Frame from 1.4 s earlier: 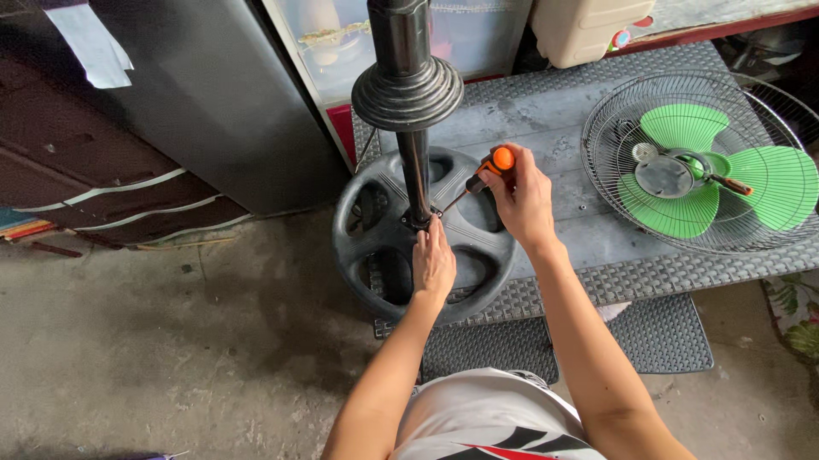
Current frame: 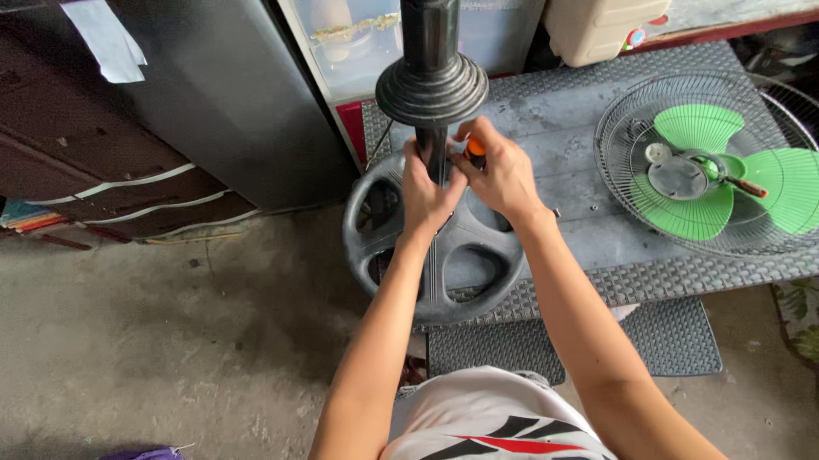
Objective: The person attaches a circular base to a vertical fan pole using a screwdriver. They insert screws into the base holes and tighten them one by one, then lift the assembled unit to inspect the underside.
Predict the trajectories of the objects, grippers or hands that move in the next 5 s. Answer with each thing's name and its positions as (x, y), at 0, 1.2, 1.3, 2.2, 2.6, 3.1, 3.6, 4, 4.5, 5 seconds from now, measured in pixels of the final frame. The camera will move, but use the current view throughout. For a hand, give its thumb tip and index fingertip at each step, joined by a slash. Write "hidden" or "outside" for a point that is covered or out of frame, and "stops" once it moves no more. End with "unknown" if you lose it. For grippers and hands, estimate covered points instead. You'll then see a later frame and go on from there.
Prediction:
orange and black screwdriver: (468, 158) (473, 183) (470, 180) (466, 186) (472, 187) (466, 181) (475, 188) (465, 179) (462, 182) (458, 180)
left hand: (448, 162)/(428, 142) (452, 146)/(445, 160) (452, 148)/(445, 160) (455, 147)/(447, 158) (458, 144)/(447, 159) (458, 148)/(451, 157) (463, 148)/(452, 158) (462, 151)/(455, 150) (462, 152)/(442, 140) (462, 193)/(449, 192)
right hand: (456, 160)/(467, 137) (464, 160)/(479, 148) (471, 160)/(476, 146) (466, 170)/(471, 157) (460, 170)/(494, 159) (469, 163)/(468, 154) (474, 165)/(487, 163) (470, 167)/(460, 150) (466, 173)/(469, 141) (443, 165)/(476, 156)

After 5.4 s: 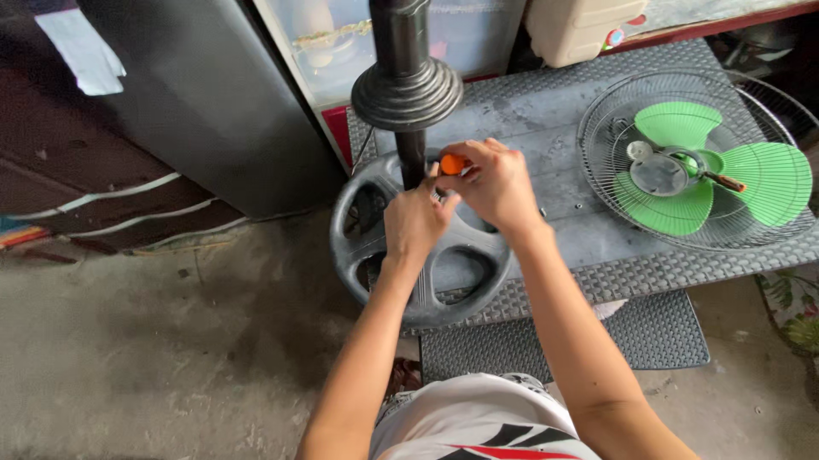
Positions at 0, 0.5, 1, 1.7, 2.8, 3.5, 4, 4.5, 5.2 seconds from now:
orange and black screwdriver: (445, 179) (442, 197) (448, 189) (435, 188) (439, 203) (458, 202) (548, 211) (523, 234) (538, 231)
left hand: (455, 195)/(441, 175) (449, 206)/(444, 208) (453, 199)/(441, 179) (446, 196)/(435, 181) (447, 203)/(438, 205) (405, 219)/(404, 207) (441, 266)/(396, 250) (441, 275)/(417, 237) (433, 155)/(412, 162)
right hand: (441, 177)/(451, 149) (436, 199)/(433, 174) (454, 187)/(444, 160) (435, 192)/(435, 163) (426, 201)/(453, 183) (453, 185)/(485, 178) (599, 216)/(590, 240) (526, 259)/(550, 261) (435, 270)/(464, 252)

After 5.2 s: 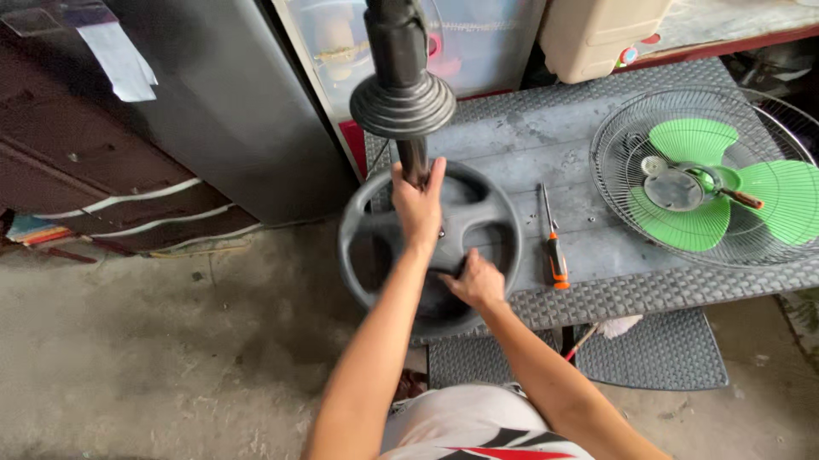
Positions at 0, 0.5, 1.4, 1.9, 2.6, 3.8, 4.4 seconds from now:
small metal screw: (555, 225) (555, 225) (555, 225) (555, 225) (533, 224) hidden hidden
left hand: (442, 161)/(422, 167) (446, 171)/(440, 173) (492, 263)/(486, 246) (528, 266)/(521, 234) (514, 290)/(505, 248) (433, 214)/(422, 203) (430, 234)/(410, 219)
right hand: (442, 275)/(471, 258) (431, 288)/(454, 282) (526, 276)/(543, 265) (545, 250)/(545, 240) (523, 234)/(525, 229) (443, 225)/(449, 221) (503, 243)/(521, 228)

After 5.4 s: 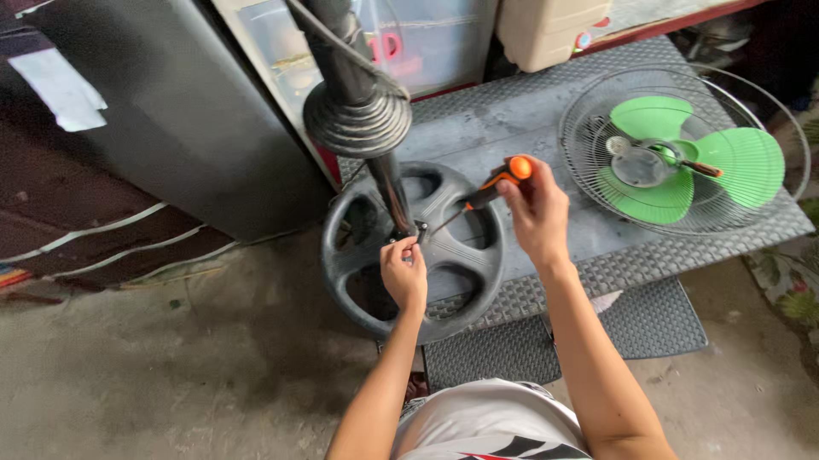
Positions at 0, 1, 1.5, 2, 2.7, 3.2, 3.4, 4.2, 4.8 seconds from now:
orange and black screwdriver: (476, 199) (438, 201) (439, 198) (440, 197) (442, 197) stops
left hand: (415, 245)/(412, 239) (432, 254)/(422, 231) (430, 258)/(427, 234) (431, 261)/(430, 252) (434, 260)/(428, 237) (439, 247)/(434, 252) (445, 256)/(436, 264) (430, 249)/(425, 230) (432, 249)/(426, 227)
right hand: (501, 181)/(514, 159) (446, 204)/(445, 172) (448, 200)/(446, 169) (453, 195)/(450, 168) (446, 190)/(459, 164) (445, 190)/(463, 163) (445, 189)/(463, 165) (442, 188)/(472, 174) (445, 193)/(477, 182)

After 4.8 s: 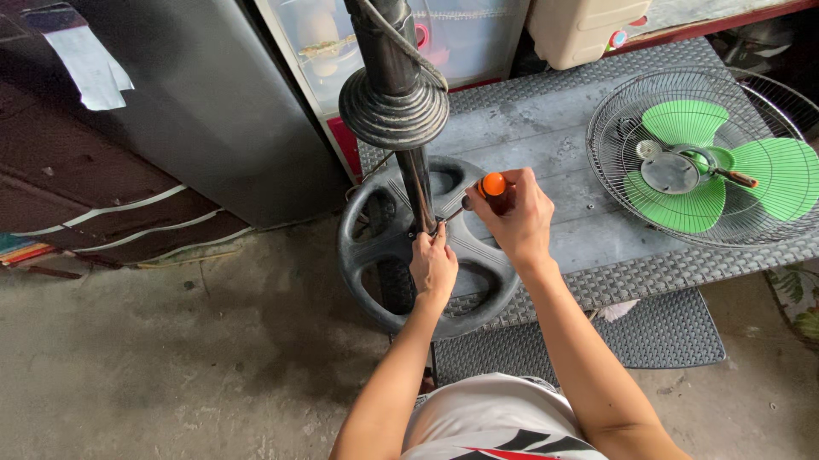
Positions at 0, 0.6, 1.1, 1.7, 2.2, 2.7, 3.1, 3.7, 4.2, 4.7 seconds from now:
orange and black screwdriver: (470, 201) (469, 200) (468, 191) (448, 198) (443, 208) (451, 197) (446, 196) (448, 195) (456, 196) (449, 208)
left hand: (449, 247)/(443, 224) (449, 247)/(444, 222) (448, 248)/(444, 223) (438, 233)/(435, 221) (443, 208)/(442, 208) (439, 213)/(437, 205) (434, 217)/(431, 214) (452, 200)/(448, 203) (455, 203)/(451, 193) (449, 214)/(448, 207)
right hand: (469, 191)/(504, 181) (467, 190)/(499, 177) (465, 182)/(472, 156) (445, 204)/(441, 181) (434, 218)/(438, 196) (441, 184)/(454, 172) (435, 197)/(447, 173) (433, 199)/(454, 179) (454, 199)/(449, 174) (438, 218)/(435, 187)

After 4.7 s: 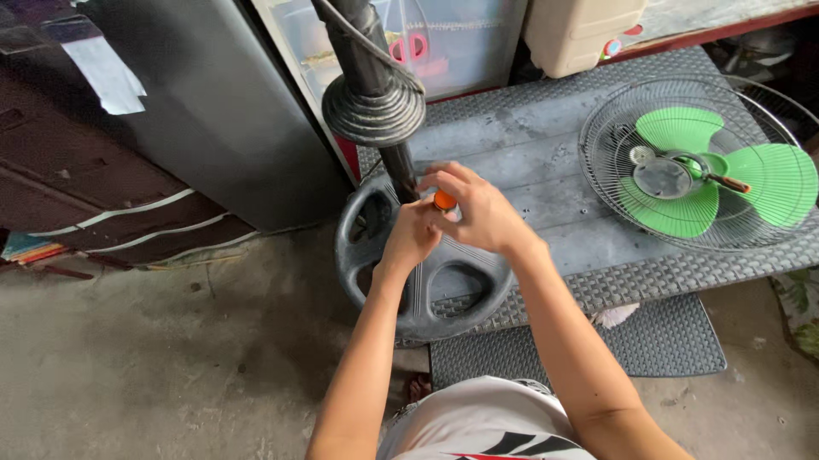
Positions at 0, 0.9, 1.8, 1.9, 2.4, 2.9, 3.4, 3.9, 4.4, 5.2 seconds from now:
orange and black screwdriver: (442, 208) (450, 193) (432, 201) (423, 205) (445, 200) (451, 205) (520, 221) (501, 234) stops
left hand: (444, 216)/(443, 209) (456, 196)/(451, 184) (438, 212)/(431, 193) (437, 215)/(430, 200) (455, 204)/(443, 199) (451, 216)/(451, 195) (435, 256)/(432, 242) (443, 259)/(430, 228) (411, 260)/(402, 243) (431, 257)/(415, 234)
right hand: (432, 218)/(428, 188) (442, 186)/(456, 167) (432, 209)/(422, 185) (423, 216)/(421, 191) (443, 172)/(469, 170) (444, 207)/(450, 186) (567, 204)/(566, 212) (528, 243)/(538, 243) (435, 224)/(438, 216) (441, 225)/(442, 220)

